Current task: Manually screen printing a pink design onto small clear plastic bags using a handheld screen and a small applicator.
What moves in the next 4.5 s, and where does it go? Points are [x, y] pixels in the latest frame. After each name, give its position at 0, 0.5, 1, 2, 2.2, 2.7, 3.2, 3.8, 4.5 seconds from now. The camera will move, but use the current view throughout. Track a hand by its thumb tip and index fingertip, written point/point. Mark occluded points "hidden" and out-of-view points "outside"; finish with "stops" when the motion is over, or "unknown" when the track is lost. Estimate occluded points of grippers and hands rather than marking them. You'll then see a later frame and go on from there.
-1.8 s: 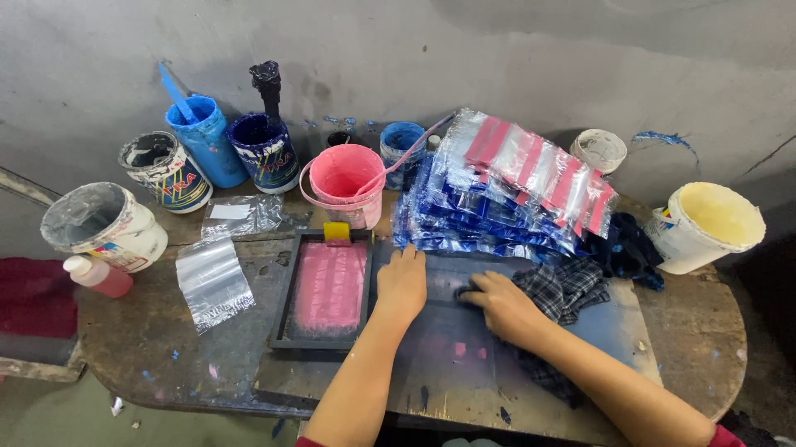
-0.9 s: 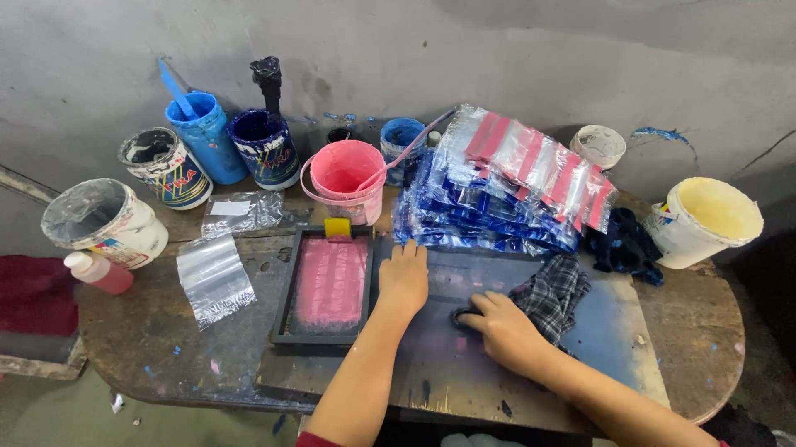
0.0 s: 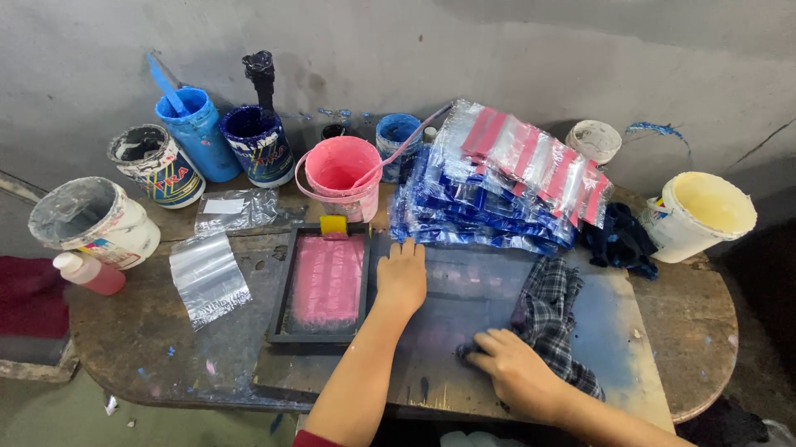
dark plaid cloth: [549, 323] [553, 311] [563, 293] [565, 293] [550, 311] [557, 288] [565, 329] stops
left hand: [416, 274]/[419, 249] [441, 259]/[447, 254] [450, 268]/[450, 257] [438, 276]/[451, 252] [429, 280]/[446, 251] [444, 268]/[444, 250] stops
right hand: [500, 365]/[465, 353] [492, 336]/[469, 320] [493, 287]/[476, 283] [493, 286]/[479, 282] [495, 346]/[463, 332] [486, 290]/[459, 284] [511, 368]/[483, 351] [515, 369]/[487, 354] [517, 373]/[486, 358]

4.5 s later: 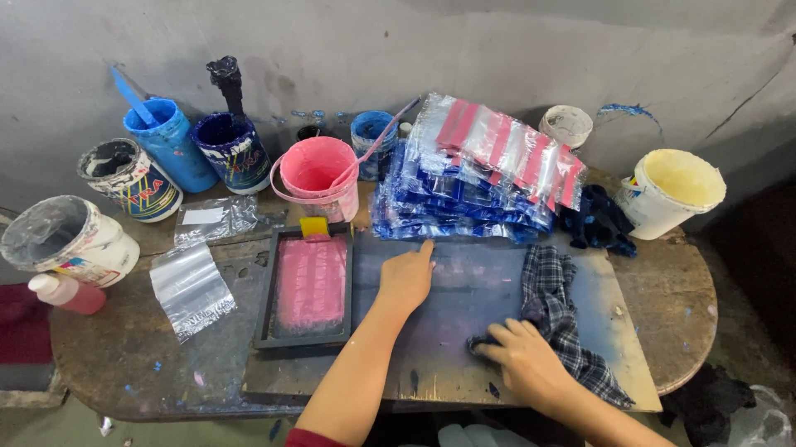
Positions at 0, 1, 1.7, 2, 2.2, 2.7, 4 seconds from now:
dark plaid cloth: [553, 315] [570, 277] [578, 288] [588, 279] [589, 284] [591, 280] [592, 334]
left hand: [430, 263]/[429, 243] [444, 271]/[446, 259] [447, 274]/[447, 262] [459, 277]/[461, 265] stops
right hand: [508, 357]/[477, 345] [511, 285]/[495, 283] [525, 312]/[505, 307] [534, 279]/[514, 277] [535, 296]/[515, 294] [533, 285]/[511, 282] [564, 385]/[526, 363]

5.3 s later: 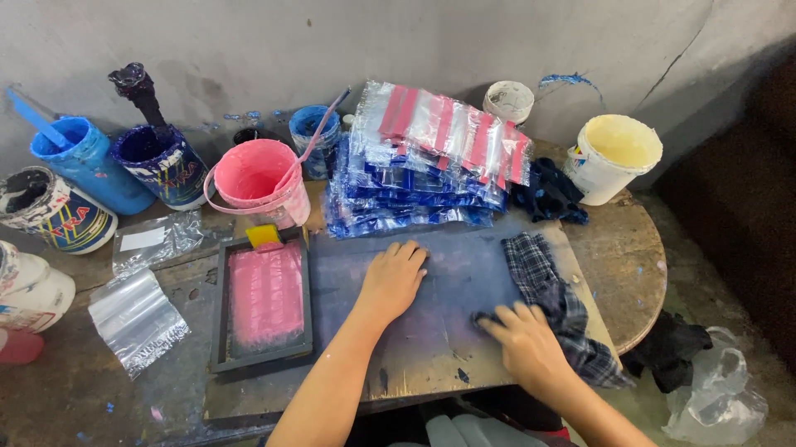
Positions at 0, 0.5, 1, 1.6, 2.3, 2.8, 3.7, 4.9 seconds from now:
left hand: [422, 272]/[424, 254] [422, 272]/[424, 253] [423, 272]/[424, 253] [422, 273]/[424, 253] [447, 280]/[443, 247] [458, 300]/[455, 255] [466, 306]/[462, 243] [447, 283]/[431, 290]
right hand: [514, 335]/[482, 318] [521, 327]/[492, 307] [531, 357]/[502, 335] [524, 362]/[492, 341] [511, 355]/[482, 332] [504, 314]/[474, 296] [512, 342]/[480, 323] [523, 345]/[485, 326]

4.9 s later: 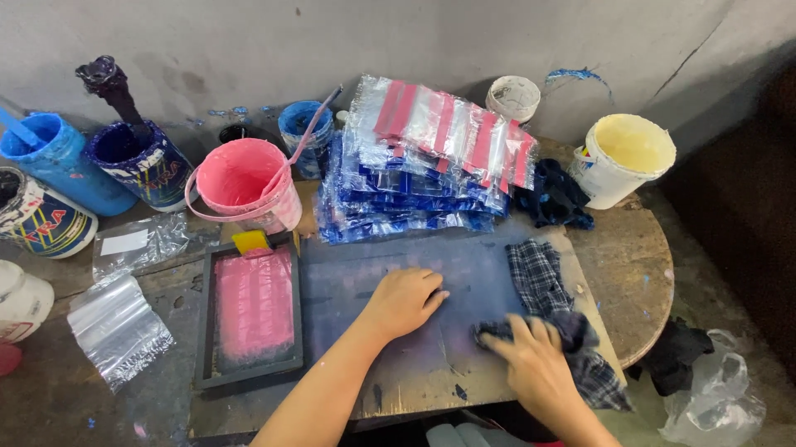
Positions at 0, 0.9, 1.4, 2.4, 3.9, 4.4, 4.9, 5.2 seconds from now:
dark plaid cloth: [558, 318] [572, 307] [576, 321] [469, 318] [534, 308] [681, 260] [476, 335] [476, 335]
left hand: [445, 293]/[428, 300] [443, 295]/[426, 301] [444, 297]/[429, 301] [368, 269]/[375, 250] [365, 272]/[377, 251] [373, 263]/[376, 254] [318, 307]/[316, 288] [151, 362]/[142, 344]
right hand: [523, 357]/[484, 336] [534, 334]/[500, 316] [557, 361]/[516, 352] [473, 332]/[428, 329] [518, 309]/[480, 301] [604, 247]/[592, 238] [430, 267]/[434, 271] [274, 320]/[275, 318]

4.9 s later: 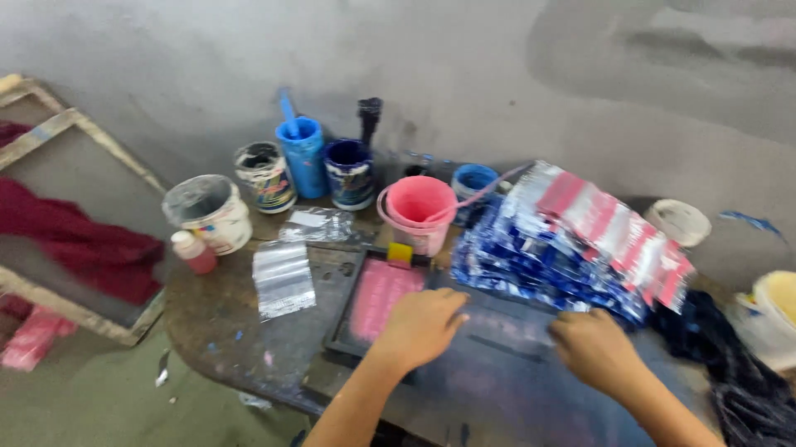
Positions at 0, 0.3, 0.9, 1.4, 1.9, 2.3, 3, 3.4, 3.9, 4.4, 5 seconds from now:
stack of clear plastic bags: [284, 279] [284, 279] [307, 259] [305, 256] [305, 254] [310, 258] [313, 264] [316, 265] [316, 268] stops
single clear plastic bag: hidden hidden hidden hidden hidden hidden [314, 242] [329, 240] [479, 266] [550, 356] [576, 364]
left hand: [464, 317]/[464, 302] [319, 294]/[317, 278] [303, 275]/[300, 273] [306, 261]/[303, 264] [313, 263]/[309, 258] [325, 256]/[316, 247] [319, 252]/[305, 260] [304, 251]/[299, 251] [317, 269]/[308, 253] [467, 311]/[483, 287] [518, 347]/[529, 327]
right hand: [559, 341]/[562, 347] [418, 310]/[417, 310] [317, 269]/[315, 266] [320, 260]/[314, 249] [326, 255]/[319, 246] [335, 245]/[323, 229] [330, 249]/[325, 241] [349, 214]/[344, 213] [540, 263]/[526, 268] [635, 381]/[607, 391] [633, 368]/[605, 343]

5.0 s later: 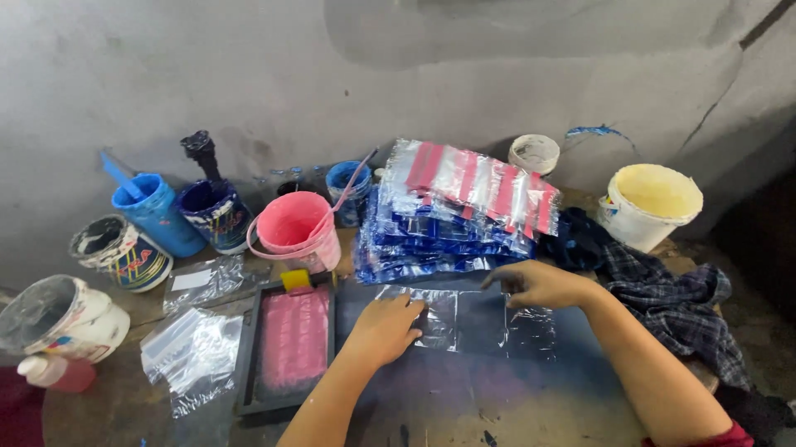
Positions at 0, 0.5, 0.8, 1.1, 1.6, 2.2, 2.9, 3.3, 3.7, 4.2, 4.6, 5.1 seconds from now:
left hand: [417, 332]/[422, 309] [424, 335]/[422, 317] [425, 339]/[425, 314] [411, 350]/[411, 317] [404, 355]/[406, 320] [400, 361]/[399, 321] [401, 357]/[399, 320] [388, 367]/[384, 338] [381, 374]/[375, 343] [385, 362]/[376, 341] stops
right hand: [508, 305]/[482, 293] [526, 294]/[524, 293] [521, 304]/[515, 289] [535, 331]/[528, 317] [534, 330]/[540, 318] [542, 325]/[547, 314] [515, 340]/[523, 330] [536, 339]/[539, 325] [545, 337]/[546, 323] [541, 337]/[545, 321] [549, 340]/[548, 321] [564, 299]/[566, 297]

